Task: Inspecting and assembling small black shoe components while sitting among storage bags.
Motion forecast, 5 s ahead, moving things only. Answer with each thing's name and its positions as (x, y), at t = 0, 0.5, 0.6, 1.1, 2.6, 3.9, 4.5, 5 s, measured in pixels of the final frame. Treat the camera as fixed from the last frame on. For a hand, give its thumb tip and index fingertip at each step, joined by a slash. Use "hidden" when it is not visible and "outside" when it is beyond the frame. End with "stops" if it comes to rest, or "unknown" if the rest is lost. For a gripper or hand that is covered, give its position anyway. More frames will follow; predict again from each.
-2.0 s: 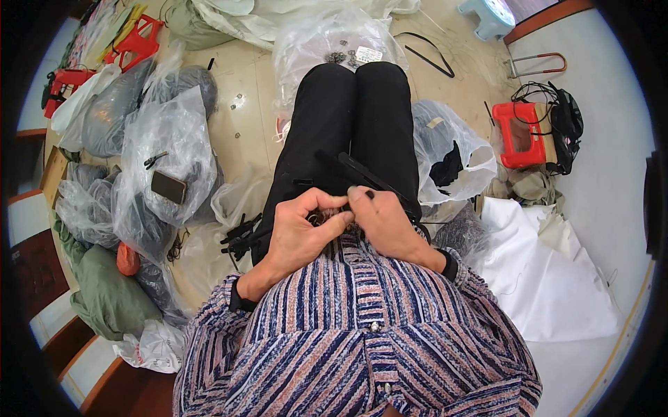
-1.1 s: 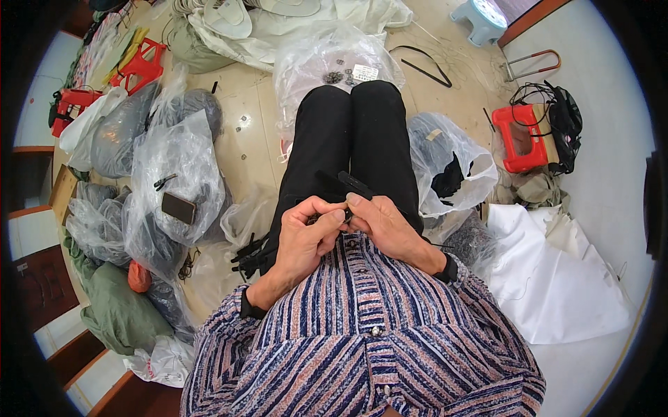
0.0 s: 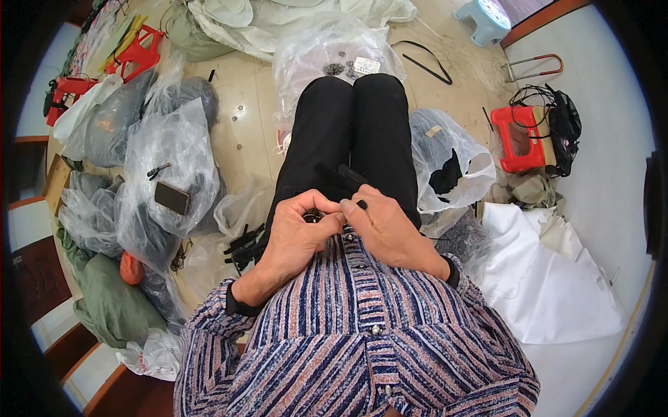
black shoe strap: (349, 211) (341, 220) (339, 214) (334, 206) (344, 212) (337, 207) (292, 215) (230, 253)
handful of small metal buckles: (312, 216) (317, 223) (315, 216) (310, 213) (318, 217) (298, 208) hidden hidden
left hand: (340, 215)/(339, 214) (341, 217)/(346, 208) (341, 215)/(348, 207) (343, 213)/(343, 196) (353, 223)/(353, 206) (326, 201)/(327, 202) (288, 226)/(280, 222) (225, 257)/(227, 257)
right hand: (345, 210)/(346, 219) (338, 229)/(346, 217) (343, 230)/(352, 217) (344, 204)/(360, 197) (355, 207)/(358, 196) (352, 209)/(351, 203) (301, 214)/(304, 210) (309, 201)/(313, 199)

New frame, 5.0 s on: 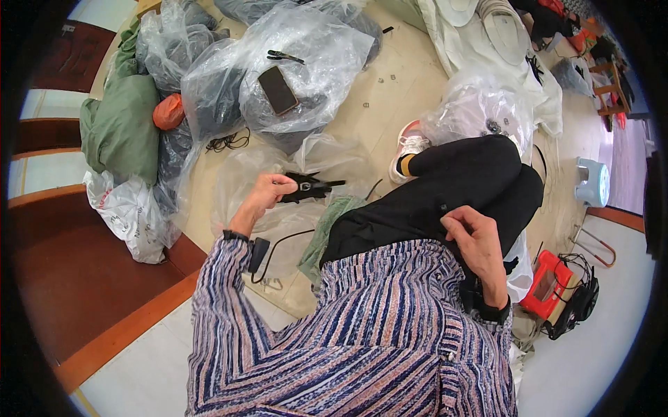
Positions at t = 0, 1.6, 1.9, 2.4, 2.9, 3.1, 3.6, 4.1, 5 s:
black shoe strap: hidden hidden hidden (467, 229) (481, 230) (483, 228) (480, 226) (481, 235) (481, 236)
handful of small metal buckles: hidden hidden hidden (381, 179) (455, 216) (457, 209) (453, 213) (458, 205) (461, 208)
left hand: (297, 186)/(296, 187) (309, 186)/(311, 190) (312, 184)/(317, 186) (392, 163)/(396, 161) (476, 203)/(480, 204) (476, 206)/(479, 208) (475, 199)/(478, 200) (476, 220)/(480, 208) (476, 225)/(478, 215)
right hand: (448, 221)/(447, 221) (467, 241)/(465, 243) (490, 237)/(487, 237) (460, 239)/(465, 230) (483, 246)/(491, 236) (482, 246)/(492, 232) (479, 246)/(487, 230) (479, 249)/(486, 238) (480, 252)/(483, 239)

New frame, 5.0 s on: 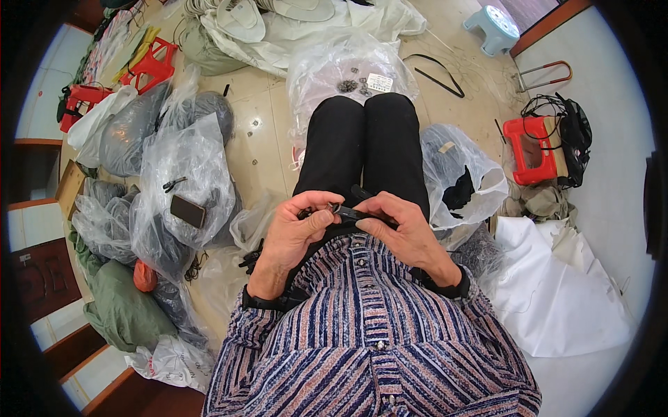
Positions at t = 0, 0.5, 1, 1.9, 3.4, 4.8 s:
black shoe strap: (351, 214) (342, 218) (338, 228) (341, 257) (341, 247) (356, 232)
handful of small metal buckles: (305, 214) (308, 222) (311, 231) (316, 261) (323, 251) (321, 242)
left hand: (329, 214)/(335, 199) (337, 224)/(341, 207) (346, 238)/(346, 217) (347, 269)/(349, 249) (357, 252)/(352, 245) (345, 238)/(352, 224)
right hand: (362, 227)/(359, 212) (356, 230)/(353, 218) (360, 233)/(360, 235) (361, 262)/(362, 273) (355, 244)/(366, 244) (367, 211)/(382, 246)

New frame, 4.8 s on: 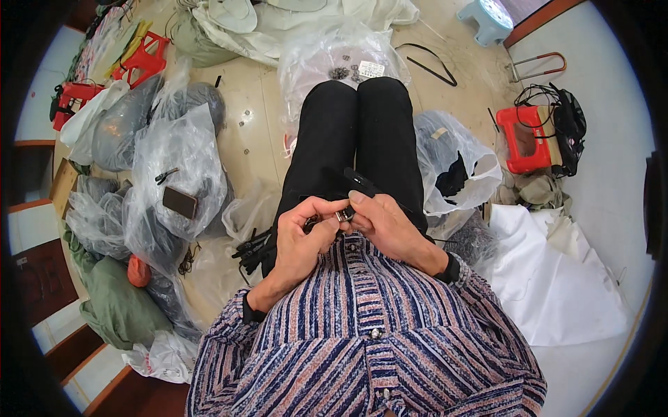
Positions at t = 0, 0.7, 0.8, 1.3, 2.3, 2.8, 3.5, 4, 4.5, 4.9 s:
black shoe strap: (347, 213) (348, 216) (348, 217) (350, 217) (335, 205) (336, 205) (349, 209) (349, 212) (342, 220) (339, 199)
left hand: (335, 219)/(343, 205) (342, 216)/(342, 214) (342, 216)/(342, 214) (344, 216)/(343, 216) (332, 209)/(336, 197) (339, 218)/(337, 200) (347, 220)/(345, 203) (348, 221)/(348, 202) (348, 228)/(351, 205) (325, 193)/(337, 198)
right hand: (358, 191)/(374, 227) (354, 198)/(369, 233) (354, 200)/(368, 235) (356, 200)/(364, 233) (342, 211)/(348, 204) (346, 205)/(344, 205) (353, 199)/(350, 205) (356, 207)/(357, 196) (353, 216)/(351, 222) (351, 196)/(353, 214)

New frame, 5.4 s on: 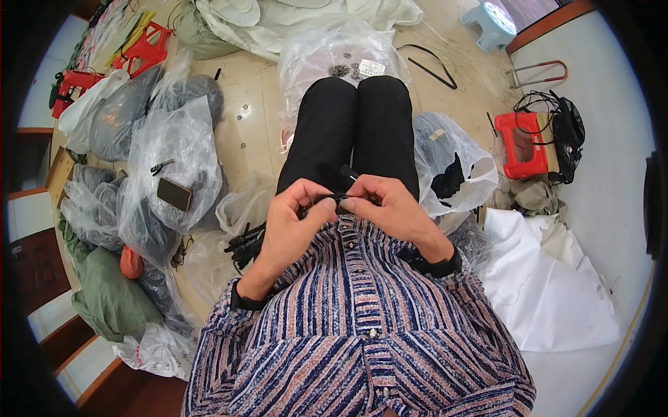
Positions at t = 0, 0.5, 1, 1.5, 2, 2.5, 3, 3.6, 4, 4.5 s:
black shoe strap: (336, 199) (331, 195) (229, 250) (245, 250) hidden hidden hidden hidden hidden hidden
black shoe strap: hidden hidden hidden hidden hidden (354, 178) (353, 173) (351, 185) (347, 185) (335, 192)
handful of small metal buckles: (303, 212) (304, 217) (277, 211) (257, 206) (241, 202) (302, 197) (303, 199) (312, 199) (310, 201) (309, 195)
left hand: (331, 204)/(331, 198) (328, 203)/(319, 208) (219, 249)/(219, 255) (233, 257)/(235, 261) (234, 201)/(241, 189) (293, 175)/(316, 175) (309, 172)/(329, 170) (318, 173)/(331, 168) (319, 181)/(328, 168) (334, 198)/(339, 184)
right hand: (347, 201)/(347, 205) (340, 202)/(344, 200) (340, 194)/(339, 198) (359, 187)/(357, 191) (361, 183)/(362, 177) (368, 173)/(372, 173) (371, 187)/(373, 174) (361, 198)/(364, 183) (359, 201)/(361, 187) (351, 205)/(350, 190)

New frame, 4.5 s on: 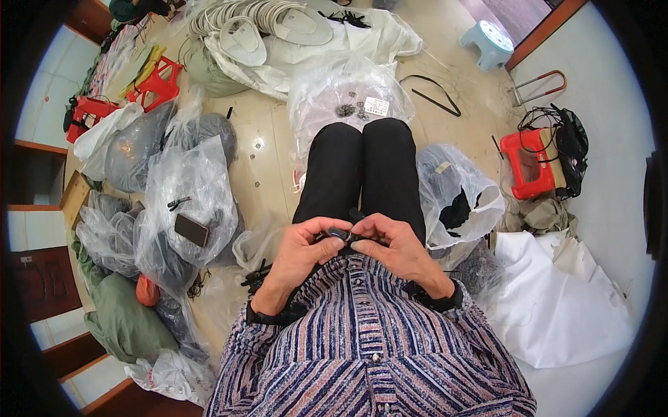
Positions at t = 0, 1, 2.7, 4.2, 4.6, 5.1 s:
black shoe strap: (342, 235) (340, 277) (338, 256) (355, 241) (354, 244) (351, 246)
handful of small metal buckles: (318, 238) (319, 278) (326, 258) (323, 249) stops
left hand: (341, 240)/(346, 226) (346, 285)/(347, 269) (353, 259)/(348, 251) (345, 242)/(349, 239) (346, 244)/(348, 241) (347, 251)/(346, 249)
right hand: (357, 246)/(356, 231) (358, 280)/(362, 288) (340, 265)/(360, 249) (360, 228)/(370, 255) (360, 230)/(369, 255) (348, 248)/(351, 252)

